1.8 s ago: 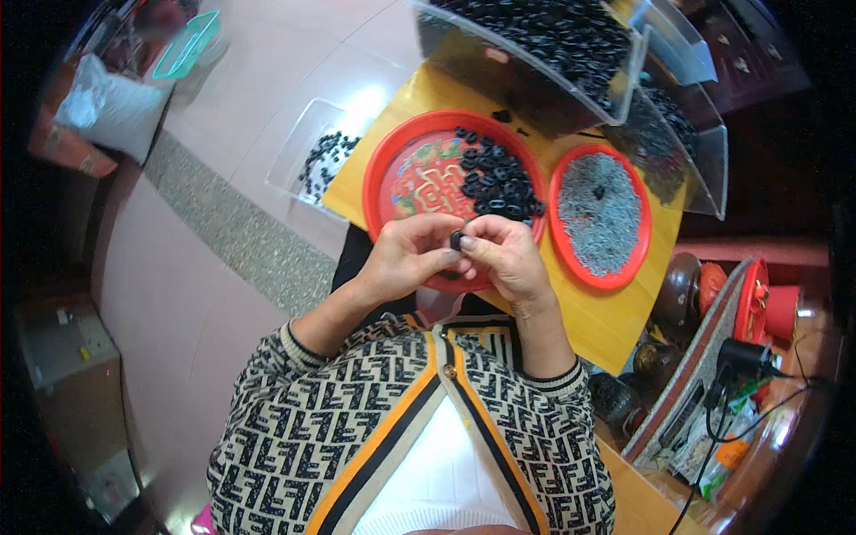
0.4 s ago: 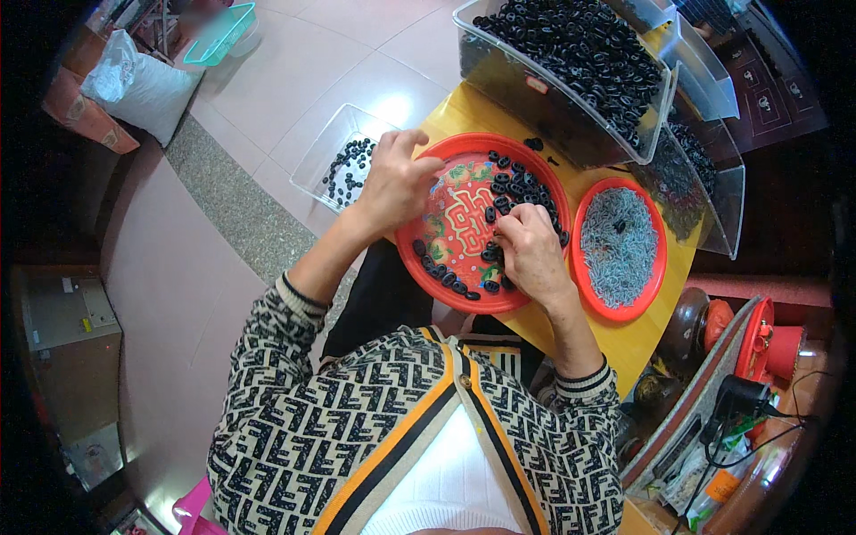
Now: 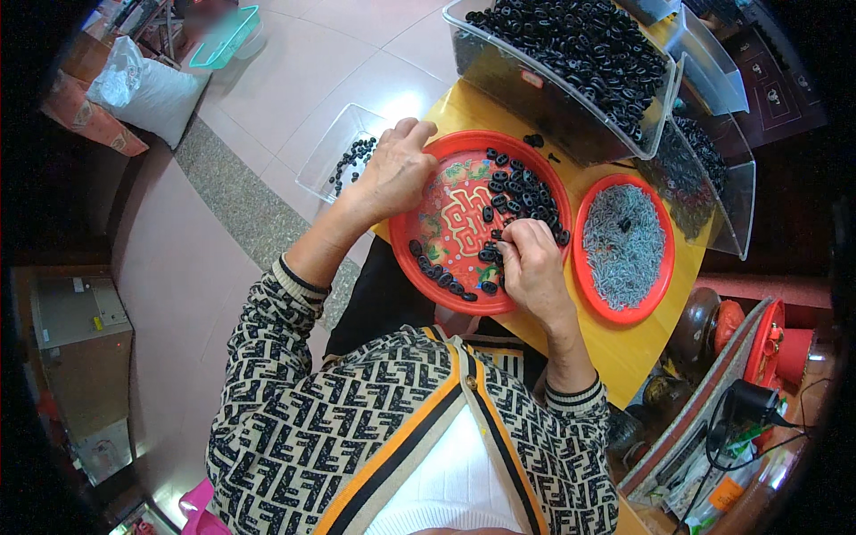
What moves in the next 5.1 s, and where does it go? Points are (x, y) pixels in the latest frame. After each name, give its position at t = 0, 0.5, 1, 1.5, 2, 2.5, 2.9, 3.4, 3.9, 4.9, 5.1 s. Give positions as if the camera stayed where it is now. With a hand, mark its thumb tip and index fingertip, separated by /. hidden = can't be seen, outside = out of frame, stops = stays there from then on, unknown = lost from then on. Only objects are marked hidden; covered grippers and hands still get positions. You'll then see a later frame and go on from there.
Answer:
small black plastic plunger: hidden (503, 236) (509, 249) (506, 260) (479, 249) (477, 250) (481, 252) (530, 259) (532, 266) (498, 249) (493, 250)
left hand: (420, 174)/(434, 164) (424, 178)/(428, 162) (439, 202)/(454, 182) (465, 205)/(467, 209) (455, 236)/(459, 239) (462, 242)/(465, 246) (473, 251)/(476, 254) (481, 222)/(485, 215) (487, 200)/(494, 195) (470, 249)/(480, 232) (465, 251)/(478, 233)
right hand: (508, 246)/(510, 238) (508, 244)/(514, 238) (513, 252)/(510, 246) (513, 265)/(507, 251) (481, 255)/(479, 244) (478, 257)/(479, 244) (481, 259)/(481, 252) (528, 265)/(528, 258) (531, 270)/(532, 263) (503, 253)/(503, 248) (498, 252)/(498, 249)

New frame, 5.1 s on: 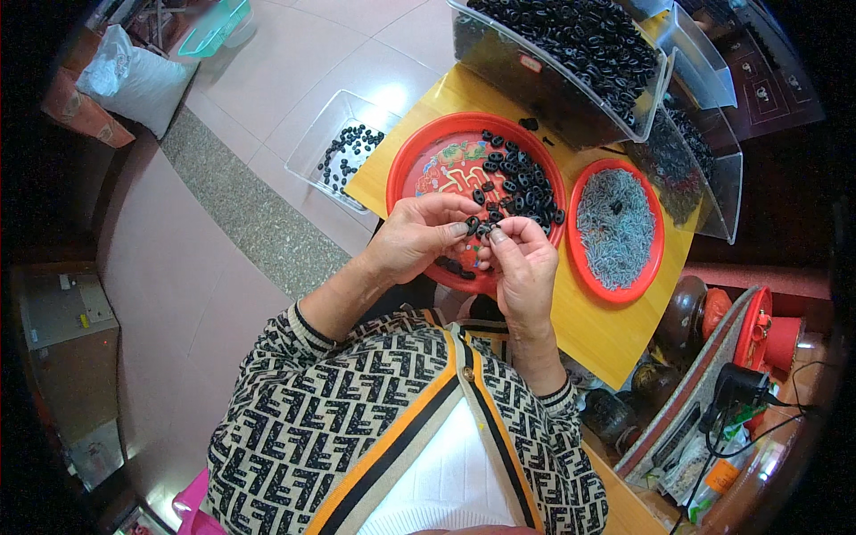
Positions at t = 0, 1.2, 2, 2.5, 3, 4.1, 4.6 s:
small black plastic plunger: (492, 227) (483, 230) (482, 246) hidden hidden hidden hidden
black oval cord lock shell: (472, 225) (471, 232) (474, 246) (476, 240) (570, 181) hidden hidden
left hand: (464, 228)/(477, 210) (468, 243)/(479, 220) (471, 254)/(483, 233) (470, 246)/(482, 231) (443, 241)/(449, 206) (421, 160)/(424, 151) (422, 165)/(427, 159)
right hand: (497, 230)/(496, 226) (485, 233)/(485, 234) (487, 248)/(484, 238) (484, 241)/(480, 234) (589, 190)/(585, 189) (518, 216)/(520, 207) (498, 211)/(498, 203)

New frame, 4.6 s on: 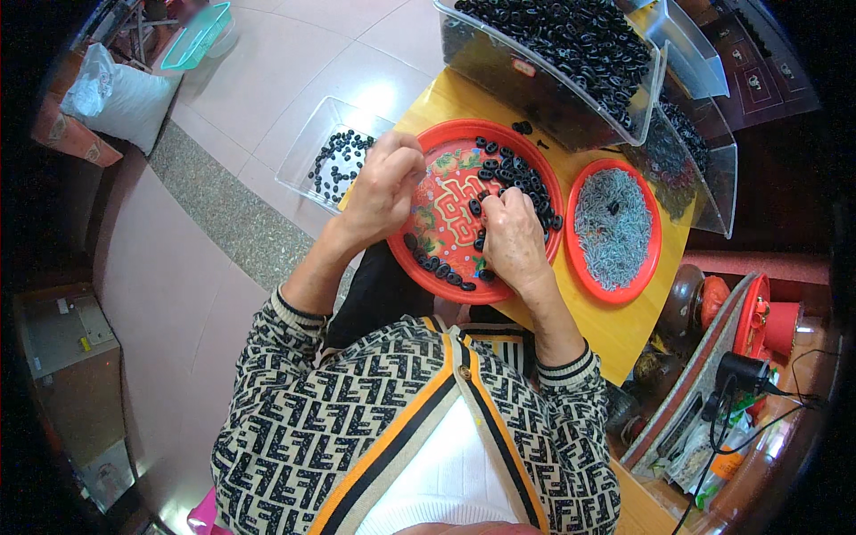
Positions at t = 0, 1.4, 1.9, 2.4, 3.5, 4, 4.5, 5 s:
small black plastic plunger: hidden (478, 245) (474, 249) (472, 250) (494, 238) (544, 241) (530, 251) (491, 247)
left hand: (415, 176)/(419, 171) (456, 246)/(463, 234) (461, 249)/(467, 228) (464, 252)/(469, 238) (482, 244)/(486, 221) (466, 232)/(470, 222) (472, 240)/(474, 232) (467, 250)/(480, 232)
right hand: (493, 218)/(493, 210) (481, 250)/(478, 242) (477, 257)/(475, 247) (477, 258)/(475, 252) (497, 241)/(493, 237) (547, 246)/(545, 241) (533, 254)/(531, 250) (495, 252)/(494, 246)

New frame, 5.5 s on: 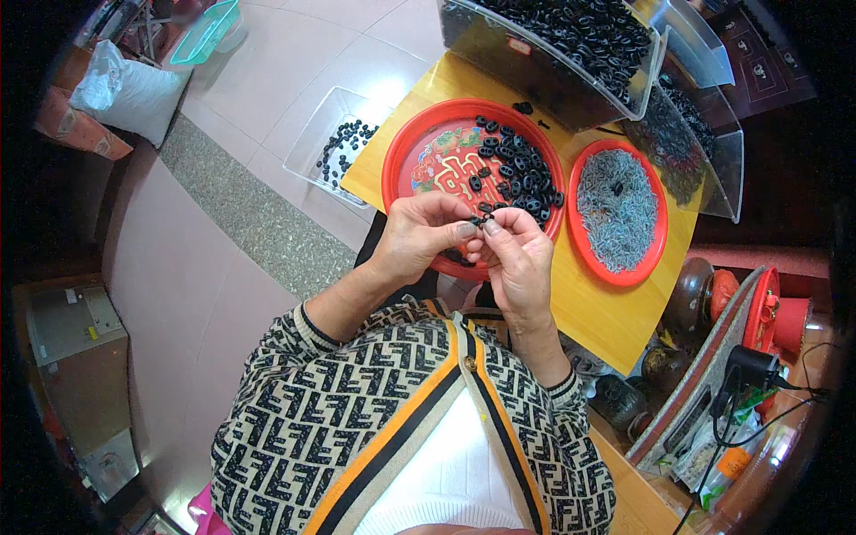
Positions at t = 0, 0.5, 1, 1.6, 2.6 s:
black oval cord lock shell: (475, 222) (466, 224) (457, 221) (464, 224) (465, 223)

